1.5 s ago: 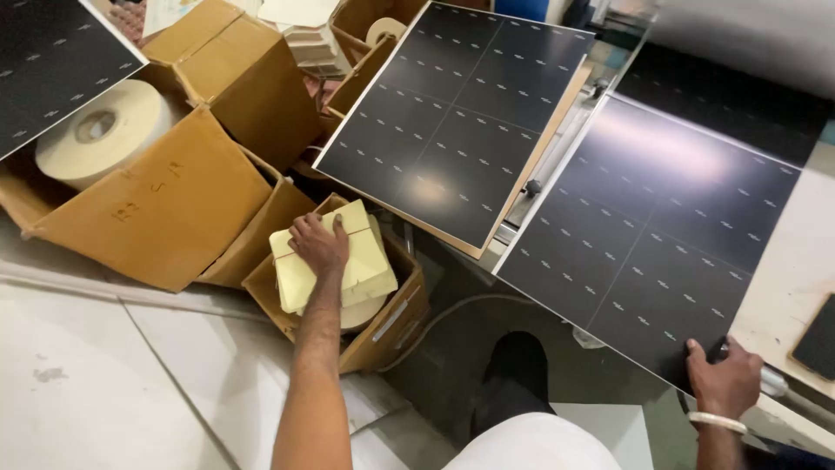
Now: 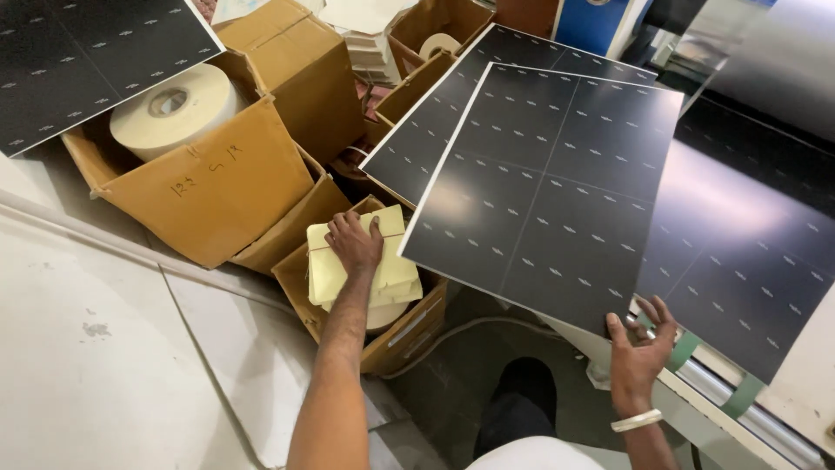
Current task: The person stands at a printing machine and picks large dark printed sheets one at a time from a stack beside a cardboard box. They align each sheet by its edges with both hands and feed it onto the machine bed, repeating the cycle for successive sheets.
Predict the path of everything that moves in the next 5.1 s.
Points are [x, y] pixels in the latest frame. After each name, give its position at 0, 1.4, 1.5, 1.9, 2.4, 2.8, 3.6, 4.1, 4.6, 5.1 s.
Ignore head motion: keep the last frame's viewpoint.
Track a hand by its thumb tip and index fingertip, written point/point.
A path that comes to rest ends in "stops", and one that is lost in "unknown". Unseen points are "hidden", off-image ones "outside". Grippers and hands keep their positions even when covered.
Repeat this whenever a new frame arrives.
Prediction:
large black printed sheet: [544, 183] [683, 273] [690, 271] [695, 271] [676, 273] [666, 282] [685, 254] [693, 228] stops
large black printed sheet: [437, 117] [437, 117] [437, 117] [437, 117] [437, 117] [437, 117] [437, 117] [437, 117] [496, 143] [529, 196]
right hand: [613, 316]/[646, 296] [703, 403]/[737, 400] [707, 416]/[744, 415] [708, 421]/[743, 420] [695, 441]/[731, 431] [685, 446]/[723, 435] [736, 368]/[784, 376] [502, 266]/[518, 238] [515, 234]/[527, 241] [602, 313]/[628, 295]

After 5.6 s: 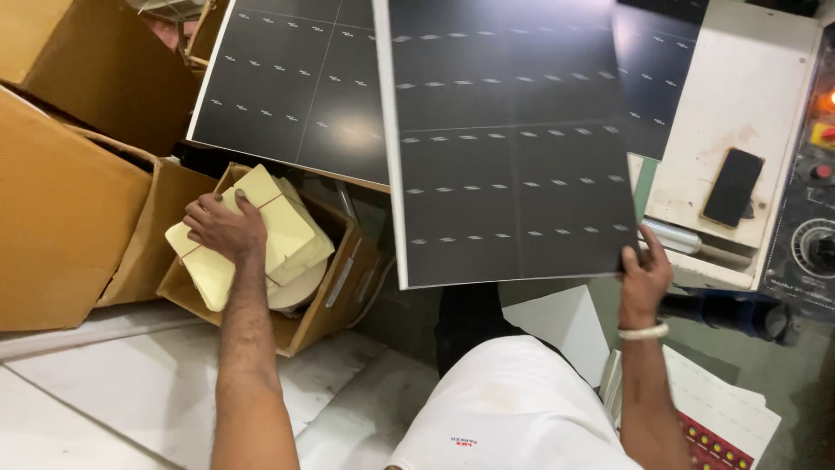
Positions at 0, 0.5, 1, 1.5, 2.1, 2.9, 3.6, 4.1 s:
large black printed sheet: [511, 131] [569, 132] [568, 133] [569, 136] [554, 160] [563, 125] outside outside
large black printed sheet: [307, 72] [307, 72] [307, 72] [307, 72] [307, 72] [307, 72] [286, 133] [363, 87]
right hand: [622, 249]/[638, 223] [616, 262]/[641, 245] [611, 263]/[641, 245] [615, 263]/[641, 248] [612, 298]/[635, 277] [621, 217]/[644, 204] [378, 187]/[396, 191] [508, 203]/[512, 186]

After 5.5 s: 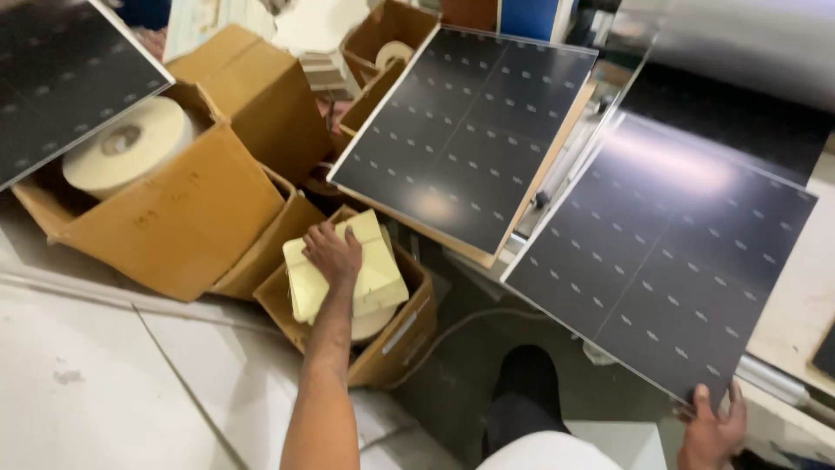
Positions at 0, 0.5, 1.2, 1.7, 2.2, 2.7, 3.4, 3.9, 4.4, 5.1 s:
large black printed sheet: [659, 251] [660, 243] [662, 231] [654, 241] [640, 261] [655, 207] [659, 200] [649, 203] stops
large black printed sheet: [463, 128] [463, 128] [463, 128] [463, 128] [463, 128] [463, 128] [463, 128] [463, 128] [447, 165] [597, 235]
left hand: [349, 229]/[331, 226] [349, 231]/[334, 233] [350, 233]/[333, 234] [346, 227]/[327, 230] [340, 234]/[323, 237] [342, 241]/[324, 242] [339, 244]/[321, 244] [340, 239]/[324, 242] [346, 242]/[329, 241] [345, 234]/[329, 238]
right hand: [700, 389]/[727, 377] [709, 388]/[741, 376] [715, 378]/[746, 367] [692, 396]/[718, 382] [690, 421]/[723, 404] [710, 336]/[745, 321] [719, 306]/[752, 298] [475, 269]/[489, 235] [516, 233]/[518, 219] [704, 375]/[717, 352]

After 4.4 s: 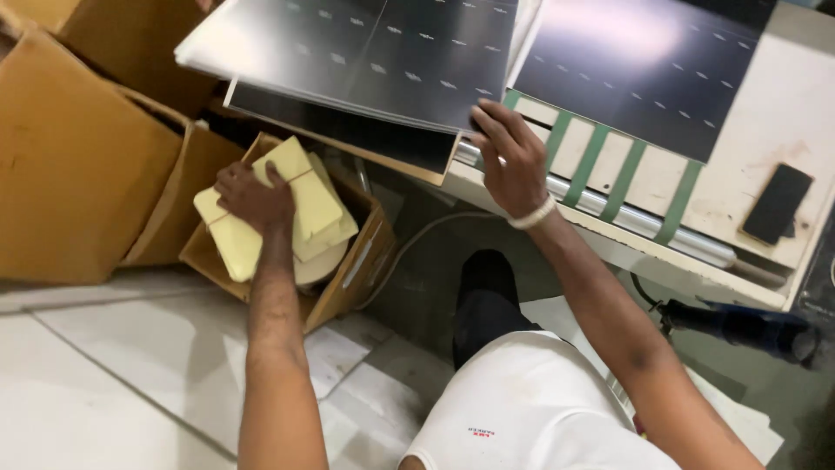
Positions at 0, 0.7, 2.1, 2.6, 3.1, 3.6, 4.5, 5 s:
large black printed sheet: [372, 46] [566, 121] [606, 141] [613, 107] [605, 107] [605, 107] [605, 107] hidden
large black printed sheet: [352, 128] [352, 128] [352, 128] [352, 128] [352, 128] [345, 84] [532, 104] [614, 118]
right hand: [474, 132]/[476, 113] [661, 252]/[675, 229] [636, 285]/[667, 265] [659, 233]/[692, 212] [559, 182]/[573, 159] [419, 166]/[431, 147] [654, 221]/[667, 203] [641, 259]/[665, 243]

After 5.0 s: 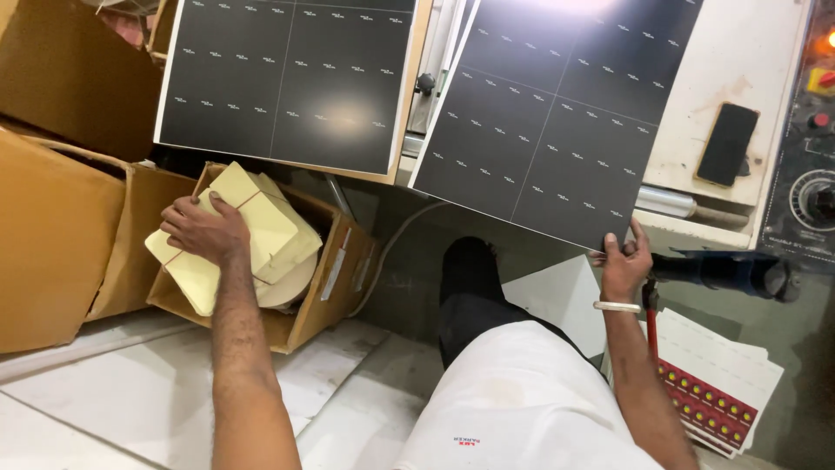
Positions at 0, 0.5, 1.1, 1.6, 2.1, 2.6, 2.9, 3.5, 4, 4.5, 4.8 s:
large black printed sheet: [555, 102] [555, 100] [552, 101] [537, 135] [543, 116] [541, 102] [556, 92] [556, 92] [556, 92] hidden hidden
large black printed sheet: [284, 63] [284, 63] [284, 63] [284, 63] [284, 63] [284, 63] [284, 63] [234, 99] [390, 96] [554, 117] [551, 116]
right hand: [609, 236]/[630, 216] [608, 235]/[631, 218] [607, 234]/[630, 215] [603, 269]/[626, 247] [614, 236]/[640, 209] [600, 173]/[625, 152] [386, 187]/[388, 147] [351, 125]/[361, 111] [504, 170]/[519, 137] [610, 239]/[636, 215] [609, 234]/[633, 220]

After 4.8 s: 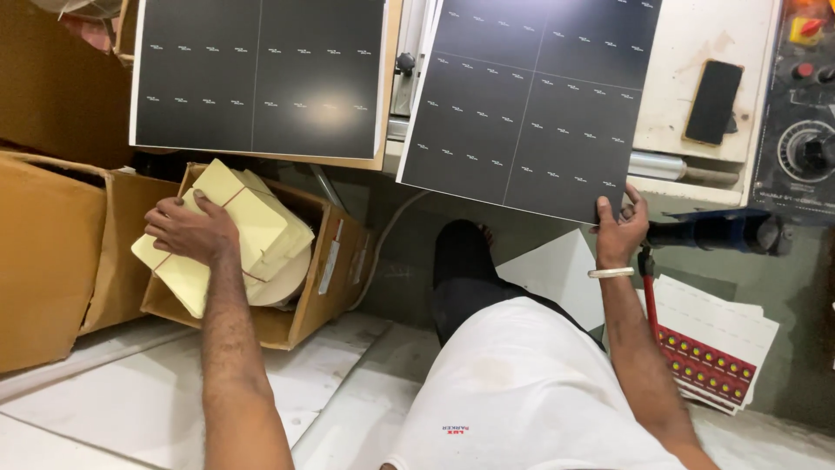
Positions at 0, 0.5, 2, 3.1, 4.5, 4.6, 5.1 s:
large black printed sheet: [532, 81] [530, 77] [519, 99] [478, 81] stops
large black printed sheet: [258, 63] [258, 63] [258, 63] [258, 63] [257, 114] [257, 108] [333, 86]
right hand: [601, 200]/[625, 182] [599, 202]/[625, 180] [599, 227]/[629, 198] [363, 171]/[361, 131] [348, 156]/[367, 154] [344, 130]/[358, 132] [437, 128]/[469, 94]

